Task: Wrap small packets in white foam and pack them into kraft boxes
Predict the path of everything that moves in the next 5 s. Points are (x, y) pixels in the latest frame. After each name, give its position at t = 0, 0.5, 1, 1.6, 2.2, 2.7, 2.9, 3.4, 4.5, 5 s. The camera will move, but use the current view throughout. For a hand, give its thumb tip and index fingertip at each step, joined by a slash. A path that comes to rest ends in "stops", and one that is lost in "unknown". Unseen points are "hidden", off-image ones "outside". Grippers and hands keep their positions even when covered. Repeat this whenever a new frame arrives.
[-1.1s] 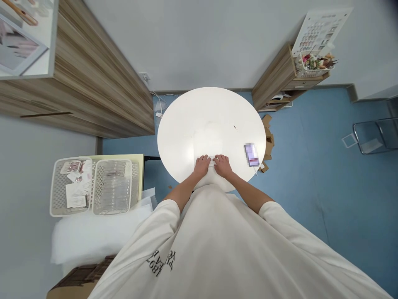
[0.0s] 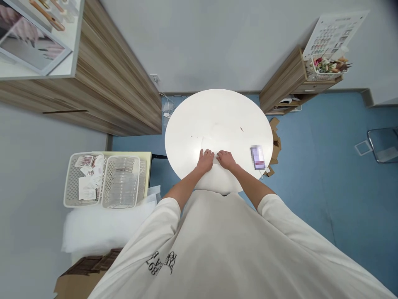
left hand: (210, 161)/(214, 154) (210, 168)/(213, 156) (210, 171)/(217, 162) (210, 173)/(217, 165) (206, 172)/(211, 166) (204, 164)/(198, 160) (204, 163)/(200, 161) (211, 164)/(210, 162) (211, 168)/(217, 161) (211, 170)/(213, 166)
right hand: (218, 158)/(217, 156) (225, 160)/(229, 154) (222, 163)/(228, 161) (222, 164)/(226, 161) (217, 165)/(215, 158) (215, 165)/(215, 158) (215, 165)/(215, 158) (215, 165)/(214, 157) (219, 173)/(215, 161) (216, 169)/(214, 166)

